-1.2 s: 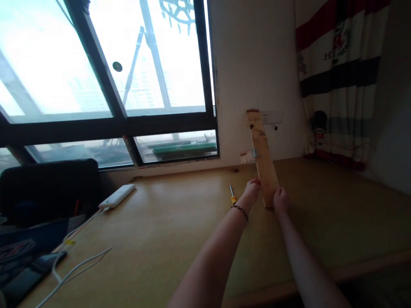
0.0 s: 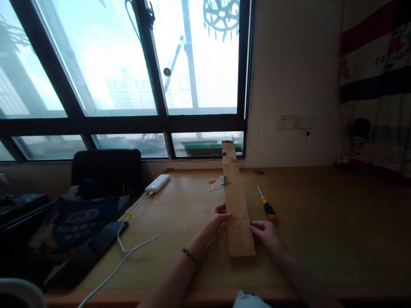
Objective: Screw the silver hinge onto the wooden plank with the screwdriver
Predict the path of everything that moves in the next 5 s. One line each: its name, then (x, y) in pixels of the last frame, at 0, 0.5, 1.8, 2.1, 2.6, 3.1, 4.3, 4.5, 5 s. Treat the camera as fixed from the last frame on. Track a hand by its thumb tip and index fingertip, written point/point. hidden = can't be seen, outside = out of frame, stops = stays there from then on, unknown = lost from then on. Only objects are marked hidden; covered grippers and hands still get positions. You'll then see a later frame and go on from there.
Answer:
wooden plank with silver hinge: (236, 201) (236, 206) (236, 206) (235, 207) stops
yellow and black screwdriver: (267, 206) (267, 206) (264, 198) (264, 201) (262, 189) (239, 158) (235, 165) stops
left hand: (232, 216)/(233, 205) (232, 217)/(233, 208) (216, 201)/(209, 197) (214, 200)/(208, 195) (224, 188)/(224, 186) (223, 186)/(224, 184) unknown
right hand: (249, 226)/(246, 224) (248, 225)/(246, 221) (261, 206)/(261, 198) (264, 204)/(261, 198) (263, 194)/(262, 185) (237, 158)/(239, 164) (231, 166)/(233, 169) stops

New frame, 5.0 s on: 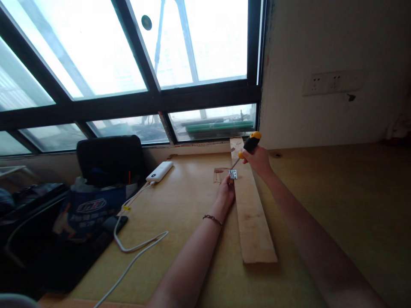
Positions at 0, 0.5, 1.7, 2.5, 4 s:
left hand: (232, 175)/(234, 173) (232, 175)/(234, 173) (232, 176)/(232, 174) (230, 177)/(231, 182) (230, 177)/(231, 180)
right hand: (241, 149)/(243, 154) (239, 152)/(243, 153) (239, 149)/(250, 142) stops

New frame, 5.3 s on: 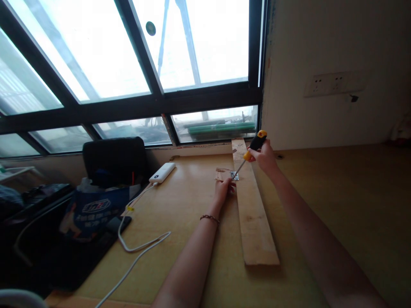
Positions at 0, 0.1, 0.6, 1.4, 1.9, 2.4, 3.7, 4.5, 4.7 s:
right hand: (248, 149)/(256, 142) (248, 149)/(256, 142) (249, 149)/(257, 142) (249, 149)/(258, 142) (250, 149)/(258, 140) (245, 152)/(254, 142) (246, 151)/(255, 144) (240, 151)/(246, 147) (241, 151)/(249, 150)

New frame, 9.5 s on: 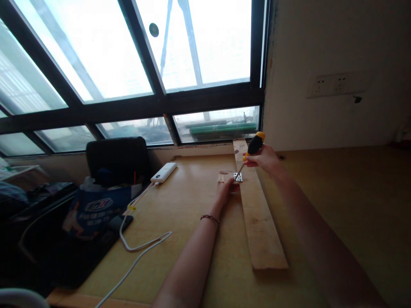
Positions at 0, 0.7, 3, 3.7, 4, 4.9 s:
yellow and black screwdriver: (252, 150) (283, 183) (299, 209) stops
right hand: (241, 157)/(248, 152) (283, 184)/(276, 177) (234, 186)/(238, 170) (235, 186)/(237, 174) stops

